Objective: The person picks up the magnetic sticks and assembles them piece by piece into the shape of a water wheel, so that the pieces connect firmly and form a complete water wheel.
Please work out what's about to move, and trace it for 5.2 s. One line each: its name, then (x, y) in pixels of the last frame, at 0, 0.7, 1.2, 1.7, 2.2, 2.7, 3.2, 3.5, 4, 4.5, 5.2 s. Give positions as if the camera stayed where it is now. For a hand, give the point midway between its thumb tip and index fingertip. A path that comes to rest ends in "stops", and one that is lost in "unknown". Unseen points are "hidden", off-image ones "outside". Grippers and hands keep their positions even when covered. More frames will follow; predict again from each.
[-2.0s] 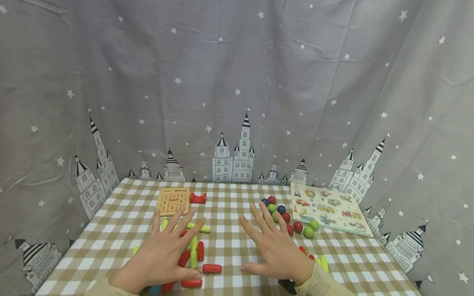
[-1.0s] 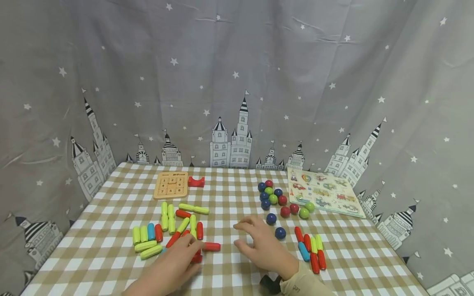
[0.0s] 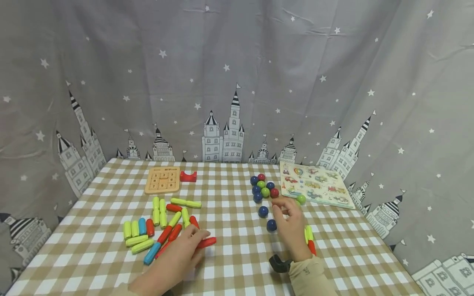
blue magnetic ball: (272, 225) (272, 225) (271, 226) (222, 254) (214, 254) (214, 254) (213, 256) (210, 254) (211, 254) (213, 253) (215, 252)
red magnetic stick: (207, 243) (197, 237) (193, 258) (195, 257) (196, 257) (197, 256) (196, 257) (193, 257) (194, 260) (198, 263) (206, 268)
left hand: (202, 249) (193, 240) (185, 260) (187, 259) (189, 259) (189, 258) (188, 255) (178, 240) (173, 232) (171, 231) (175, 236)
right hand: (264, 203) (261, 207) (258, 225) (214, 252) (205, 252) (206, 252) (207, 248) (202, 255) stops

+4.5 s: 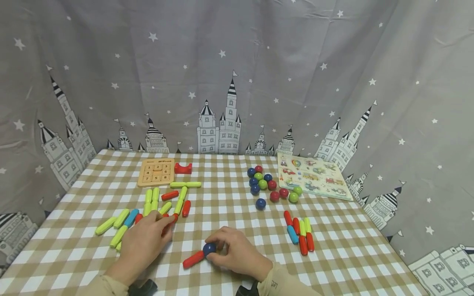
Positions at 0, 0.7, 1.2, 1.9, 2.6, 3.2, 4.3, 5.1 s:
red magnetic stick: (194, 260) (202, 265) (213, 268) (215, 268) (216, 266) (221, 264) hidden hidden
red magnetic stick: (173, 220) (177, 230) (191, 242) (198, 251) (198, 252) (200, 258) (208, 261) (216, 266)
red magnetic stick: hidden hidden hidden (161, 234) (167, 238) (199, 242) (200, 248) (202, 261)
red magnetic stick: hidden hidden (161, 222) (161, 222) (161, 222) (161, 222) (162, 223) (195, 241)
left hand: (165, 226) (170, 231) (181, 243) (186, 250) (160, 240) (193, 239) (147, 237) (184, 240)
right hand: (197, 249) (199, 248) (207, 246) stops

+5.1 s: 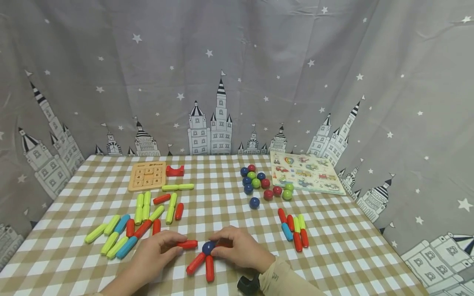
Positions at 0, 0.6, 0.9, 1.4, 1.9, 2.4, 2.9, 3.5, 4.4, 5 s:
red magnetic stick: hidden (219, 241) (217, 234) (216, 232) (216, 232) (215, 232) (212, 233) (207, 233) stops
red magnetic stick: (210, 269) (220, 263) (221, 252) (221, 250) (221, 250) (221, 250) (220, 251) stops
red magnetic stick: (196, 264) (207, 267) (214, 266) (216, 265) (216, 266) (217, 265) (218, 267) (217, 259) stops
red magnetic stick: (188, 244) (194, 255) (197, 264) (198, 264) (198, 264) (200, 264) (200, 268) (203, 269) stops
red magnetic stick: (156, 227) (156, 227) (156, 227) (157, 227) (154, 227) (183, 248) (192, 257) (192, 261) stops
red magnetic stick: (143, 229) (143, 229) (143, 229) (143, 229) (143, 229) (143, 229) (143, 229) (142, 226) (143, 224) (146, 216)
left hand: (177, 244) (184, 255) (173, 242) (151, 233) (147, 230) (174, 247) (180, 254) (132, 230) (134, 228) (139, 219)
right hand: (201, 245) (208, 245) (210, 253) (211, 251) (210, 252) (211, 251) (210, 249) (211, 264) stops

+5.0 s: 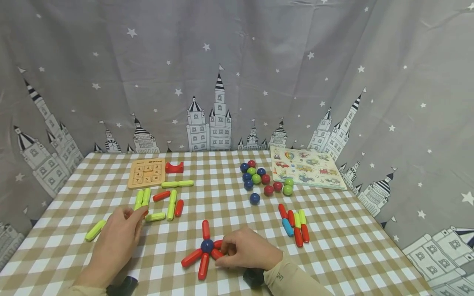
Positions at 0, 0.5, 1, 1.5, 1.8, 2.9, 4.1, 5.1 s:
red magnetic stick: (206, 230) (205, 231) (204, 231) (202, 230) (202, 231) (201, 230) (196, 229) (196, 229)
red magnetic stick: (204, 266) (209, 267) (209, 266) (207, 265) (207, 265) (194, 265) stops
red magnetic stick: (145, 214) (184, 242) (189, 246) (190, 245) (190, 246) (188, 240) hidden hidden
blue magnetic ball: (255, 199) (255, 199) (255, 199) (255, 199) (255, 199) (255, 199) (235, 239) (229, 239)
left hand: (139, 216) (175, 241) (182, 245) (183, 245) (182, 246) (187, 248) (195, 244) (191, 245)
right hand: (210, 259) (214, 257) (215, 256) (214, 257) (215, 256) (220, 221) (225, 235) (251, 193)

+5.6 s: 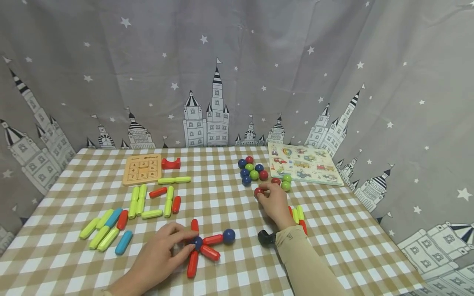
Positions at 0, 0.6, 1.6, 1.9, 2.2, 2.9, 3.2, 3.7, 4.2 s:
red magnetic stick: (213, 240) (210, 236) (205, 230) (202, 232) (195, 232) (194, 232) (192, 231) (189, 229) (189, 228)
red magnetic stick: (210, 252) (211, 249) (212, 240) (213, 239) (208, 235) (207, 235) (205, 233) (203, 230) (202, 230)
red magnetic stick: (193, 265) (196, 267) (207, 261) (213, 260) (215, 251) (213, 248) (212, 244) (211, 240) (212, 240)
red magnetic stick: hidden (180, 269) (193, 269) (203, 271) (209, 265) (208, 261) (209, 258) (210, 253) (210, 253)
red magnetic stick: hidden hidden (183, 249) (185, 256) (183, 271) (184, 274) (186, 273) (189, 271) (190, 271)
blue magnetic ball: (229, 236) (224, 229) (212, 219) (206, 219) (195, 219) (193, 220) (190, 218) (185, 218) (186, 218)
red magnetic ball: (258, 193) (250, 204) (227, 234) (225, 229) (217, 222) (215, 223) (212, 221) (208, 217) (210, 217)
blue magnetic ball: (247, 181) (247, 181) (247, 181) (247, 181) (247, 181) (246, 182) (245, 182) (232, 230) (227, 234)
right hand: (249, 190) (239, 203) (218, 234) (219, 226) (229, 209) (239, 179) (233, 181) (220, 226) (215, 233)

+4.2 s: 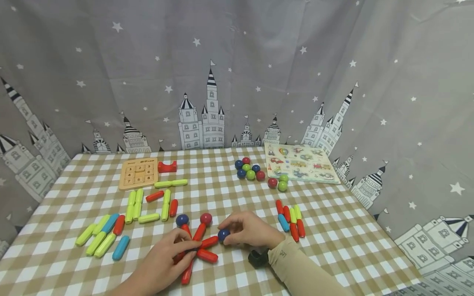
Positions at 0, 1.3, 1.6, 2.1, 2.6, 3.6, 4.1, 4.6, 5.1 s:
red magnetic stick: hidden hidden hidden hidden (182, 274) (192, 272) stops
red magnetic stick: (199, 233) (199, 233) (199, 233) (199, 233) (191, 231) stops
red magnetic stick: (209, 243) (209, 243) (209, 243) (208, 242) (204, 235) stops
red magnetic stick: (207, 256) (207, 257) (207, 257) (207, 256) (209, 246) stops
red magnetic stick: (187, 274) (187, 274) (187, 274) (187, 274) (198, 269) (204, 263) stops
blue magnetic ball: (182, 220) (181, 222) (181, 222) (181, 222) (168, 229) (163, 237) stops
red magnetic ball: (206, 219) (205, 220) (205, 220) (205, 220) (191, 218) (184, 220) stops
blue magnetic ball: (224, 236) (223, 236) (223, 236) (222, 236) (213, 223) (208, 220) stops
red magnetic ball: (273, 183) (270, 183) (264, 187) (239, 217) (239, 222) (225, 236) stops
green magnetic ball: (282, 186) (282, 186) (282, 186) (282, 186) (282, 186) (282, 186) (284, 186) (264, 191) (250, 198)
right hand: (212, 235) (260, 181) (253, 187) (231, 211) (229, 217) (226, 216) (273, 179) (255, 189) (240, 196)

